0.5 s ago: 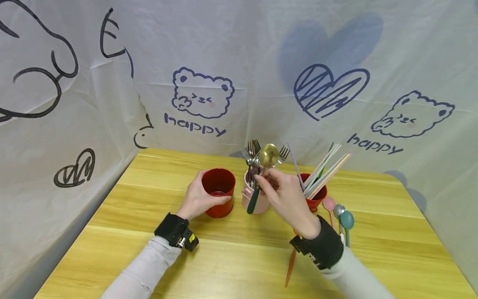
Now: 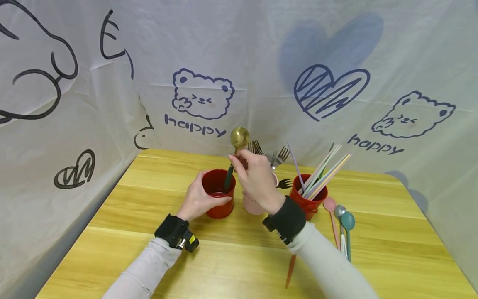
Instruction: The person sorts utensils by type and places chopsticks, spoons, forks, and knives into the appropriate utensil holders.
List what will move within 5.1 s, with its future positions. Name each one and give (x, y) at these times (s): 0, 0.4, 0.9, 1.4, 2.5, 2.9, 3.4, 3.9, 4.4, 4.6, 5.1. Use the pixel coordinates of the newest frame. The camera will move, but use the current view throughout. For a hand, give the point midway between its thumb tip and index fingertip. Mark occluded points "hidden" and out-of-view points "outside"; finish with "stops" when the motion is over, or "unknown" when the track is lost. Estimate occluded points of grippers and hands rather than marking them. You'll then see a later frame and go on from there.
gold spoon with dark green handle: (233, 162) (223, 172) (215, 179) stops
orange plastic spoon: (293, 260) (293, 260) (293, 260) (293, 260) (293, 260) (293, 260) (293, 254) (293, 254) (295, 255) (298, 255) (305, 248)
right hand: (231, 160) (221, 167) (224, 176) (242, 203) (304, 232) (293, 233) (286, 234) (289, 236) (291, 237) (293, 237) (303, 230)

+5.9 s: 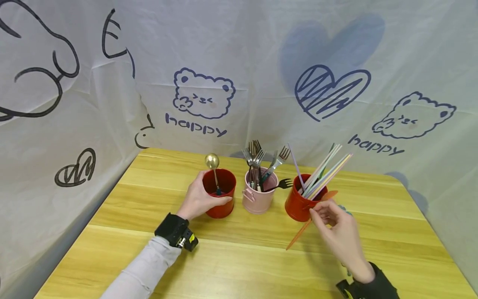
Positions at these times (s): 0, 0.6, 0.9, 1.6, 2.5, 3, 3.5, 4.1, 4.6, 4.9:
orange plastic spoon: (311, 220) (278, 193) (257, 176) (227, 161) (217, 178) stops
teal plastic spoon: (349, 214) (349, 214) (349, 214) (349, 214) (349, 214) (349, 214) (349, 214) (349, 214) (349, 214) (349, 243)
right hand: (306, 209) (272, 186) (251, 172) (224, 155) (235, 185) unknown

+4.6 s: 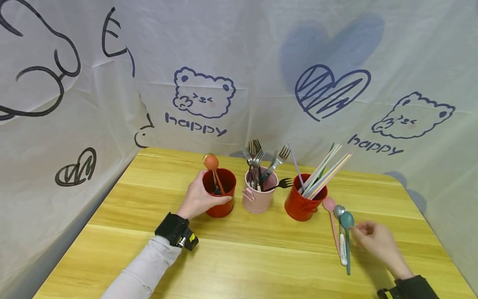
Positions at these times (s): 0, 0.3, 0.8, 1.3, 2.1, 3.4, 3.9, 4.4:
teal plastic spoon: (347, 242) (348, 242) (347, 241) (347, 241) (351, 243) (319, 206) (286, 181) (253, 165)
right hand: (344, 225) (338, 231) (335, 231) (335, 231) (338, 229) (307, 196) (278, 171) (246, 159)

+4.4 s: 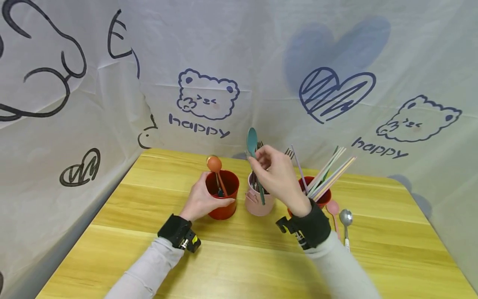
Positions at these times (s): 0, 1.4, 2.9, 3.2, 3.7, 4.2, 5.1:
teal plastic spoon: (257, 167) (227, 177) stops
right hand: (250, 161) (238, 180) (340, 222) (346, 227) (336, 233) (333, 234) (342, 227)

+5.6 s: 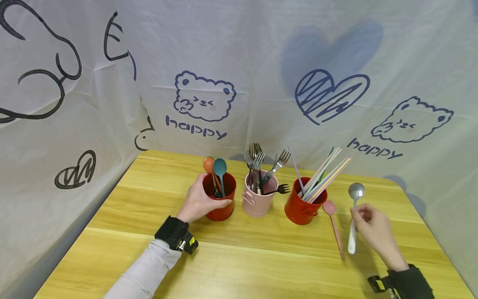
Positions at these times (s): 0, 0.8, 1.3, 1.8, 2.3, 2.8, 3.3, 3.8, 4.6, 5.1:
steel spoon with white handle: (354, 218) (316, 187) (274, 175) (234, 160) (221, 169) (220, 180) stops
right hand: (344, 208) (309, 181) (269, 170) (231, 158) (220, 164) (226, 172) (233, 183) (251, 207) (303, 228) (326, 220)

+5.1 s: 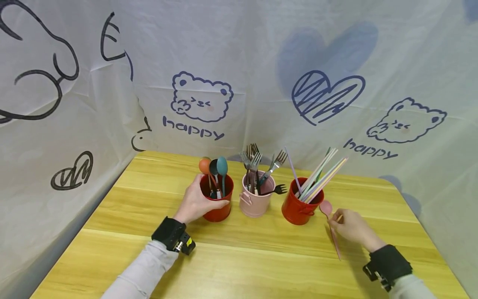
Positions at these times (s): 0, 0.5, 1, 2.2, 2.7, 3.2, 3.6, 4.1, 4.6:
pink plastic spoon: (332, 229) (332, 230) (331, 230) (346, 211) (335, 188) (295, 167) (257, 160) (233, 156) (221, 179)
right hand: (323, 220) (321, 221) (322, 219) (337, 199) (329, 180) (290, 159) (254, 153) (231, 151) unknown

